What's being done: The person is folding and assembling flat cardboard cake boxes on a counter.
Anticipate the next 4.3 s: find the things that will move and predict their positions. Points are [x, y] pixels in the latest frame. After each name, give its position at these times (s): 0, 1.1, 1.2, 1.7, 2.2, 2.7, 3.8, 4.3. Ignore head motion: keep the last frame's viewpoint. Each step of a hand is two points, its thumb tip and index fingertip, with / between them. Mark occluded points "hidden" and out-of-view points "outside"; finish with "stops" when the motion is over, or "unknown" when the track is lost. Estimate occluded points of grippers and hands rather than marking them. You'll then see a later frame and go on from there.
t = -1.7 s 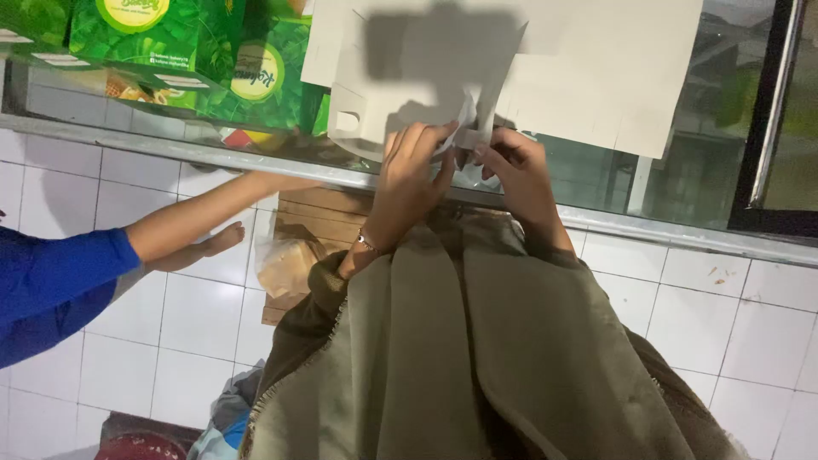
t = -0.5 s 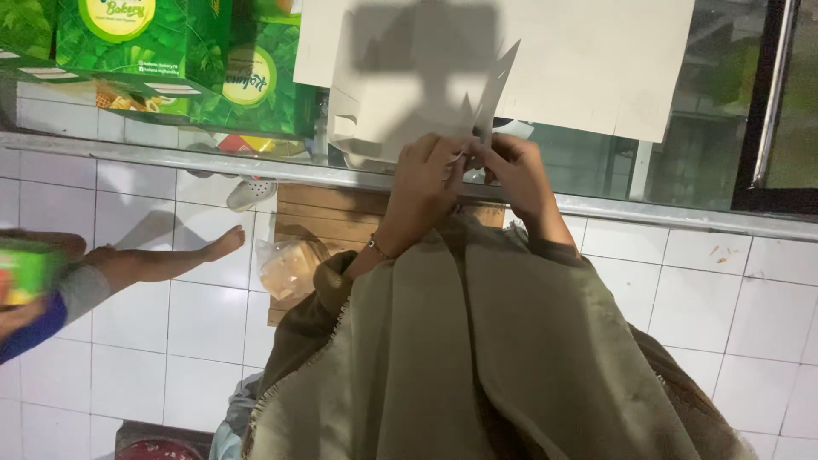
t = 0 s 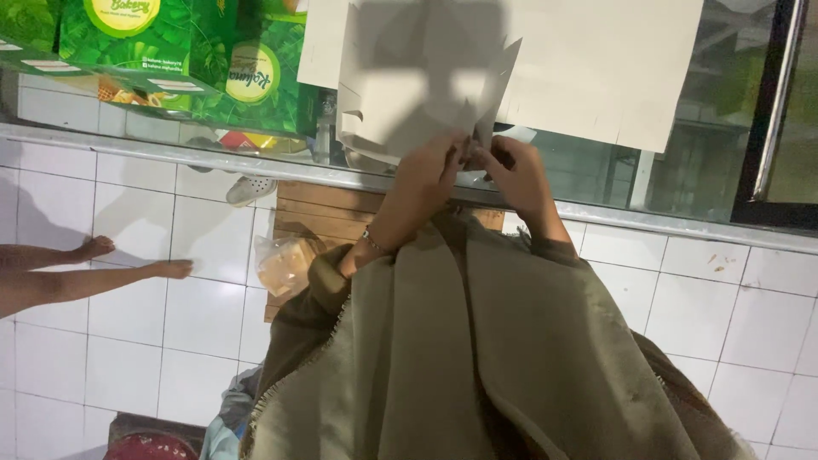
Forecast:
green and white cardboard cake box: [419, 96] [444, 96] [447, 93] [490, 108] [499, 81] [483, 100] [479, 97] [480, 110]
left hand: [459, 152]/[463, 136] [390, 56]/[362, 31] [381, 71]/[348, 45] [437, 115]/[437, 117] [432, 122]/[420, 98] [419, 112]/[423, 111] [416, 100]/[410, 82] [410, 102]/[405, 87]
right hand: [478, 150]/[475, 149] [512, 159]/[535, 145] [525, 151]/[545, 138] [441, 85]/[453, 47] [386, 64]/[388, 37] [461, 39]/[450, 14] [431, 111]/[434, 88] [427, 105]/[431, 81]

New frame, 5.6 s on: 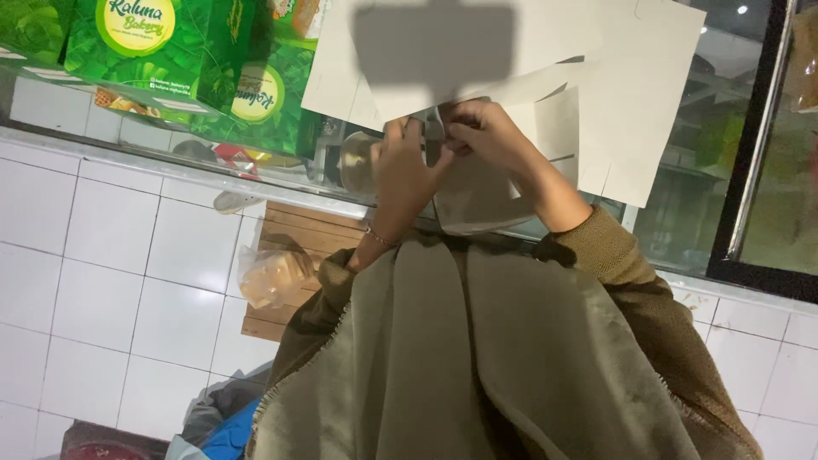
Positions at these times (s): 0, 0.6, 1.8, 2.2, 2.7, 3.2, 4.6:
green and white cardboard cake box: [498, 134] [499, 133] [497, 130] [493, 130] [465, 128] [462, 117] [452, 98]
left hand: [449, 150]/[422, 128] [443, 142]/[414, 122] [430, 145]/[418, 140] [429, 141]/[412, 127] [399, 119]/[387, 114] [411, 76]/[391, 61] [496, 118]/[502, 93]
right hand: [448, 127]/[441, 127] [447, 128]/[435, 123] [445, 121]/[432, 121] [445, 129]/[428, 120] [527, 103]/[566, 57] [536, 109]/[552, 94] [522, 110]/[525, 115]

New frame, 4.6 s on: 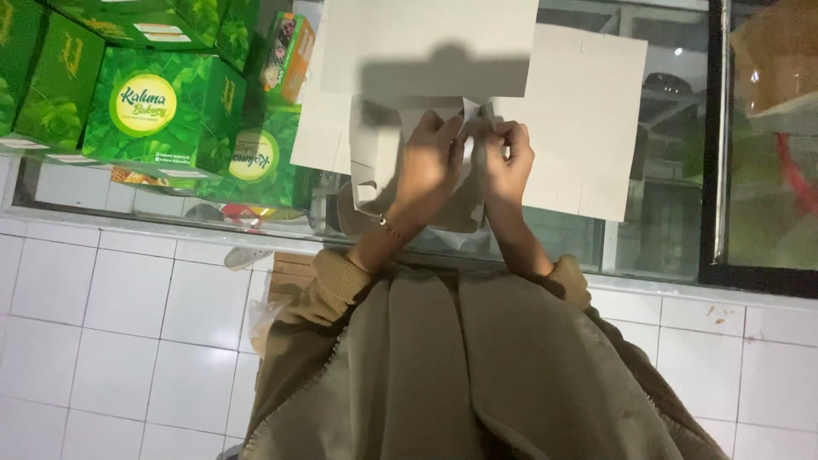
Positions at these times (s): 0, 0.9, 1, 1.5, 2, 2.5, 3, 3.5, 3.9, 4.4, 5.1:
green and white cardboard cake box: [422, 128] [416, 135] [413, 132] [420, 135] [417, 134] [415, 137] [418, 139] [418, 142] [423, 133] [437, 126] [462, 135]
left hand: [462, 140]/[464, 118] [450, 120]/[459, 120] [454, 128]/[459, 123] [464, 134]/[471, 134] [463, 133]/[466, 127] [465, 133]/[469, 137] [459, 129]/[462, 129] [412, 90]/[405, 84] [348, 49]/[321, 35] unknown
right hand: [488, 132]/[492, 136] [456, 139]/[481, 133] [455, 136]/[474, 129] [464, 139]/[486, 135] [471, 134]/[484, 122] [467, 142]/[480, 141] [472, 138]/[486, 136] [479, 139]/[489, 134] [480, 144]/[489, 139] [509, 121]/[517, 118] [578, 118]/[485, 164]

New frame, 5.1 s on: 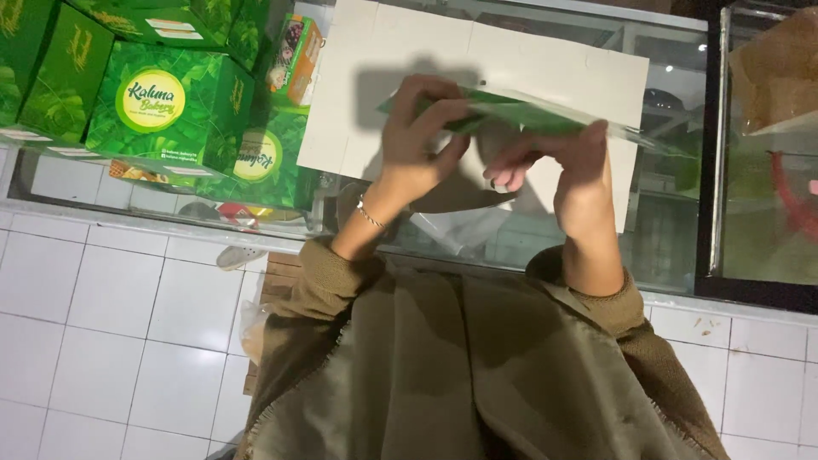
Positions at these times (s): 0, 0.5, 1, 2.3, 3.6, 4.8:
green and white cardboard cake box: [483, 141] [488, 141] [491, 144] [510, 127] [503, 127] [516, 142]
left hand: [463, 133]/[472, 104] [437, 131]/[453, 101] [438, 98]/[437, 88] [466, 120]/[460, 109] [444, 124]/[435, 111] [471, 145]/[490, 148]
right hand: [605, 125]/[505, 170] [530, 154]/[521, 147] [548, 153]/[563, 159] [478, 134]/[495, 122] [473, 116]/[474, 102] [602, 176]/[619, 159]

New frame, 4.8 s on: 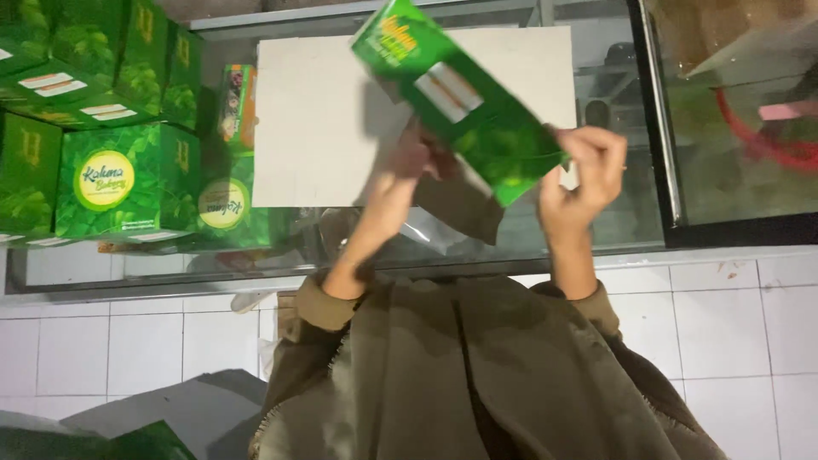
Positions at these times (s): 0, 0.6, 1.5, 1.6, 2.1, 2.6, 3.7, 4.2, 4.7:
green and white cardboard cake box: [460, 134] [455, 132] [547, 147] [556, 146] [589, 134] [578, 130] [569, 118] [563, 120] [564, 126]
left hand: [417, 146]/[438, 145] [471, 154]/[455, 140] [582, 179]/[588, 152] [588, 175]/[588, 155] [612, 158]/[608, 146] [605, 150]/[599, 140] [590, 143]/[591, 129] [585, 150]/[582, 139] [592, 163]/[580, 148]
right hand: [552, 150]/[562, 130] [564, 154]/[566, 142] [653, 178]/[653, 148] [657, 175]/[660, 145] [656, 154]/[663, 139] [647, 147]/[659, 140] [632, 136]/[645, 124] [626, 134]/[640, 126] [628, 139]/[650, 133]

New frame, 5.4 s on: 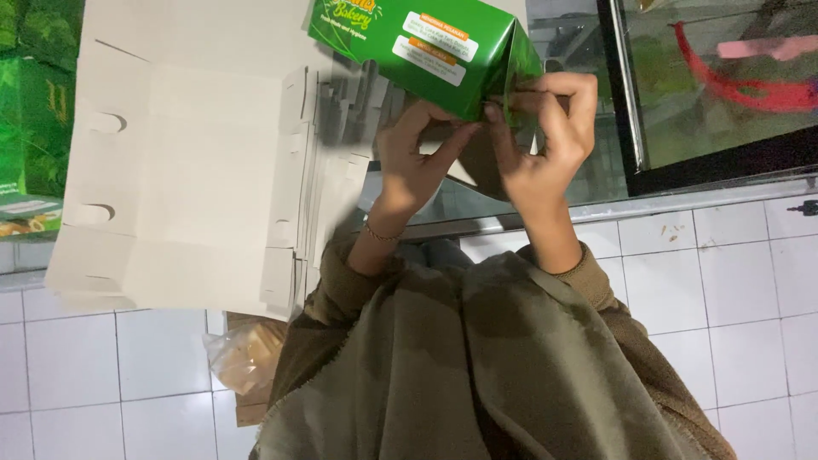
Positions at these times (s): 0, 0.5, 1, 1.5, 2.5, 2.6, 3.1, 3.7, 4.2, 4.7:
green and white cardboard cake box: [441, 89] [432, 100] [431, 92] [461, 71] [451, 118] [447, 122] [440, 137] [436, 145] [434, 154] [383, 170]
left hand: [471, 128]/[455, 118] [461, 142]/[456, 112] [462, 128]/[468, 115] [407, 111]/[401, 69] [375, 140]/[387, 83] [368, 148]/[385, 95] [406, 166]/[371, 125] [399, 179]/[368, 137] [399, 196]/[363, 151] [350, 222]/[306, 180]
right hand: [494, 107]/[512, 99] [507, 124]/[522, 117] [481, 131]/[523, 93] [565, 35]/outside [495, 116]/[499, 56] [504, 123]/[504, 63] [498, 154]/[510, 121] [492, 171]/[497, 132] [495, 183]/[498, 138] [453, 202]/[454, 149]

